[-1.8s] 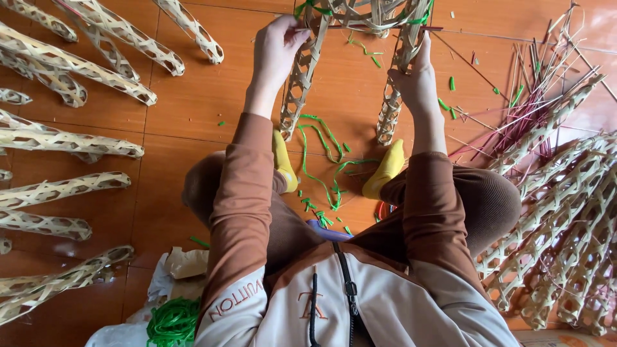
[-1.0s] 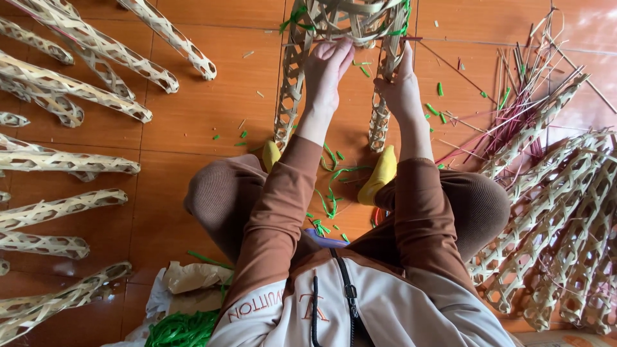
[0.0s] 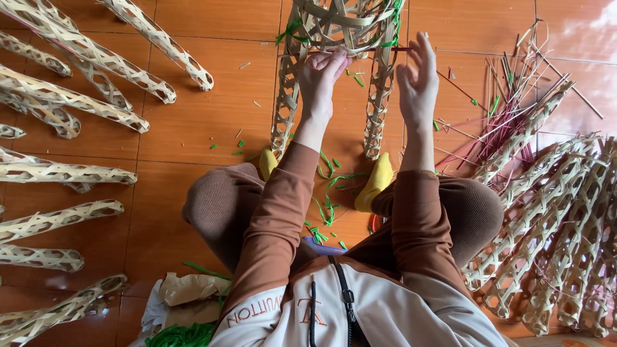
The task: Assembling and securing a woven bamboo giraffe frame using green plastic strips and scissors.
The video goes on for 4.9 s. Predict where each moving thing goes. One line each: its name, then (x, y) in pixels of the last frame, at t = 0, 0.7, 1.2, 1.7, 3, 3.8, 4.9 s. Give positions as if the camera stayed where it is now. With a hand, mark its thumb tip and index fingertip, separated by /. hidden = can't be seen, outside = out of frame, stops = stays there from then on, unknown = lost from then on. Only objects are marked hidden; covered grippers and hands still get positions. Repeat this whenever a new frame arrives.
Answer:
woven bamboo giraffe frame: (345, 24) (342, 43) (343, 17) outside (364, 4) outside (349, 6)
thin red bamboo stick: (359, 49) (357, 60) (358, 44) (355, 64) (355, 69) (354, 61) (359, 58)
left hand: (340, 52)/(344, 56) (341, 65)/(343, 72) (311, 86)/(310, 95) (280, 68)/(290, 52) (288, 72)/(293, 52) (290, 62)/(287, 42) (344, 52)/(331, 56)
right hand: (398, 71)/(420, 35) (449, 149)/(454, 116) (317, 167)/(317, 164) (410, 65)/(412, 55) (425, 62)/(422, 67) (422, 56)/(419, 57) (407, 46)/(398, 52)

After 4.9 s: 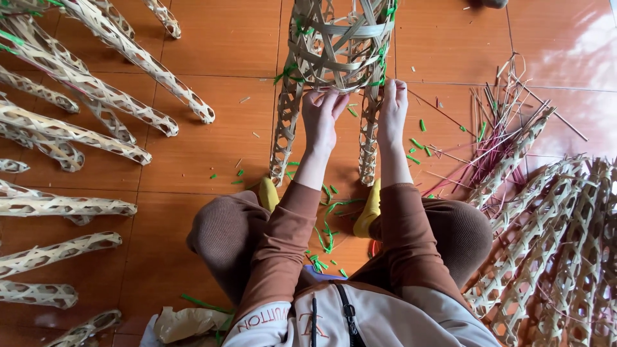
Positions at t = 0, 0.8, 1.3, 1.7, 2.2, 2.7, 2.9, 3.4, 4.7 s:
woven bamboo giraffe frame: (341, 43) (340, 41) (338, 33) (342, 32) (342, 28) (341, 33) (337, 30) (341, 29) (345, 36)
left hand: (338, 83)/(327, 86) (332, 85)/(316, 86) (303, 111)/(276, 78) (302, 107)/(278, 81) (293, 101)/(281, 76) (292, 103)/(285, 83) (295, 102)/(282, 81) (282, 91)/(284, 101) (278, 92)/(287, 76)
right hand: (396, 76)/(388, 81) (388, 81)/(379, 77) (392, 77)/(369, 79) (395, 90)/(408, 82) (308, 91)/(305, 95) (311, 93)/(309, 98) (306, 91)/(305, 97) (301, 86)/(301, 95) (400, 101)/(408, 97)

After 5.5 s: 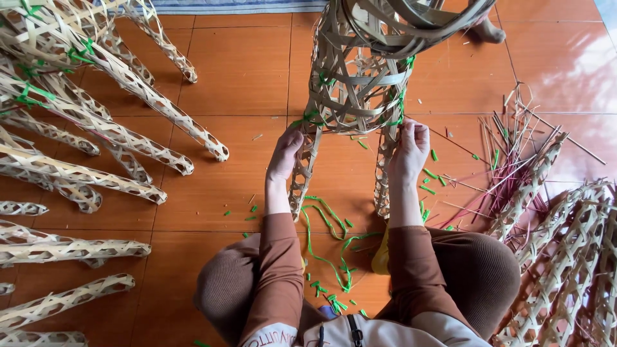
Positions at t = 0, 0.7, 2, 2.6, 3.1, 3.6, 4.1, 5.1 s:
woven bamboo giraffe frame: (362, 77) (362, 76) (364, 59) (364, 59) (364, 59) (347, 62) (345, 68) (346, 71)
thin red bamboo stick: (359, 128) (359, 126) (344, 114) stops
red-handled scissors: hidden hidden hidden hidden (460, 243) (394, 153) (390, 142) (390, 145)
left hand: (301, 135)/(305, 119) (300, 131)/(305, 115) (359, 166)/(360, 162) (480, 243)/(483, 228) (453, 220)/(453, 220) (381, 145)/(372, 129) (376, 140)/(370, 136) (377, 145)/(371, 140)
right hand: (412, 122)/(409, 125) (417, 121)/(414, 124) (388, 234)/(385, 229) (439, 257)/(436, 250) (449, 249)/(444, 244) (377, 152)/(385, 144) (373, 139)/(385, 134) (376, 154)/(382, 144)

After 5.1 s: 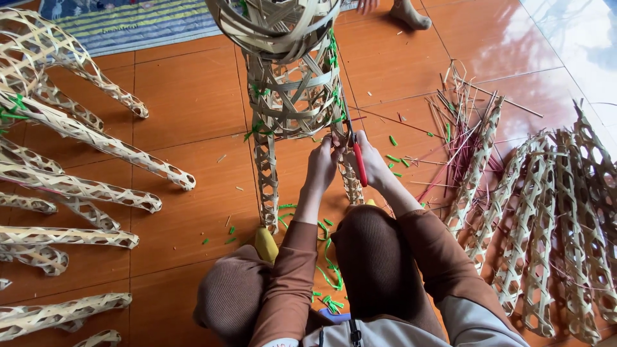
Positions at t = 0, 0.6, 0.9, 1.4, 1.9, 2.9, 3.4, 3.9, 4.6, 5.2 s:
red-handled scissors: (355, 147) (403, 209) (403, 253) (397, 272) hidden hidden hidden hidden hidden hidden
long green plastic strip: (324, 231) (324, 231) (324, 231) (324, 231) (310, 223) (372, 231) (311, 218) (335, 177) (324, 189) (313, 168)
left hand: (344, 149)/(337, 145) (339, 156)/(331, 148) (390, 195)/(387, 195) (366, 187)/(367, 191) (294, 225)/(293, 223) (366, 245)/(369, 242) (291, 178)/(305, 179) (356, 201)/(358, 201) (302, 132)/(302, 126) (311, 122)/(309, 124)
right hand: (344, 158)/(348, 147) (398, 214)/(403, 205) (402, 273)/(412, 269) (391, 233)/(389, 231) (417, 212)/(432, 199) (386, 191)/(370, 175) (349, 258)/(344, 257) (338, 164)/(327, 169) (324, 154)/(326, 151) (315, 146)/(315, 147)

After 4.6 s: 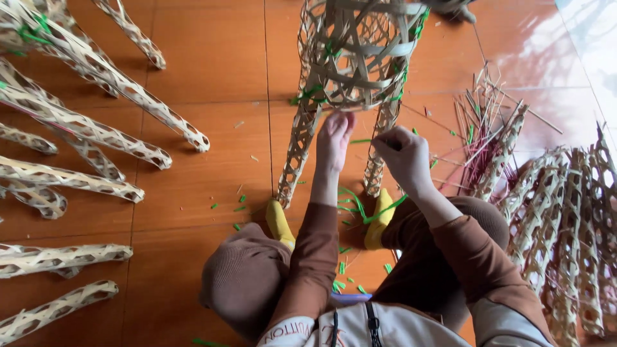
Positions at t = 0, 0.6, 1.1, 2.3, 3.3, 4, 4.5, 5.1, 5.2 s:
woven bamboo giraffe frame: (362, 56) (356, 68) (361, 67) (366, 54) (371, 55) (355, 61) (360, 62) (364, 57) (368, 56)
long green plastic strip: (371, 183) (358, 157) (358, 154) (355, 145) (343, 180) (341, 176) (348, 172) (348, 178) (348, 179)
left hand: (346, 117)/(345, 111) (353, 108)/(350, 110) (352, 112)/(345, 105) (344, 115)/(345, 104) (349, 110)/(354, 104) (337, 113)/(335, 109) (329, 111)/(331, 104) (344, 105)/(345, 108) (346, 109)/(350, 104)
right hand: (375, 146)/(377, 142) (369, 135)/(371, 136) (367, 134)/(369, 137) (369, 129)/(367, 136) (353, 117)/(355, 112) (354, 119)/(353, 114) (354, 122)/(351, 120) (353, 122)/(356, 122) (351, 122)/(359, 126)

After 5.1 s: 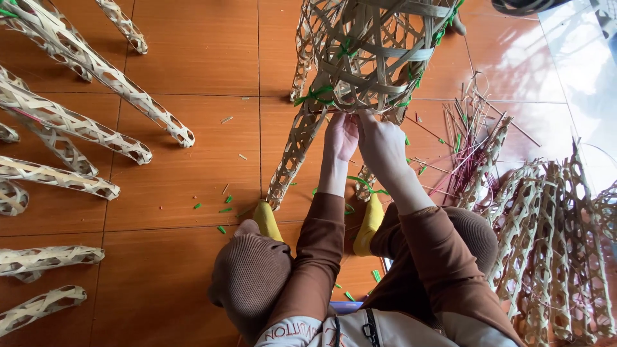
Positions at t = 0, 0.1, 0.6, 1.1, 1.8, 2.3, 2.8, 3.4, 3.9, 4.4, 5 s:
long green plastic strip: (360, 180) (360, 181) (369, 136) (368, 123) (364, 123) (362, 127) (356, 163) (353, 164) (368, 130) stops
left hand: (348, 104)/(348, 107) (348, 108)/(352, 104) (349, 111)/(351, 106) (346, 105)/(348, 100) (349, 109)/(351, 106) (350, 112)/(350, 107) (349, 119)/(351, 127) (351, 138)/(358, 142) (382, 134)/(379, 131) (370, 134)/(369, 131) (367, 138)/(371, 141)
right hand: (360, 122)/(363, 122) (358, 121)/(365, 126) (373, 148)/(381, 125) (369, 121)/(368, 121) (365, 132)/(365, 129) (365, 126)/(366, 120) (367, 128)/(366, 129) (365, 128)/(363, 125) (361, 126)/(355, 127) (362, 143)/(361, 145) (382, 136)/(375, 130)

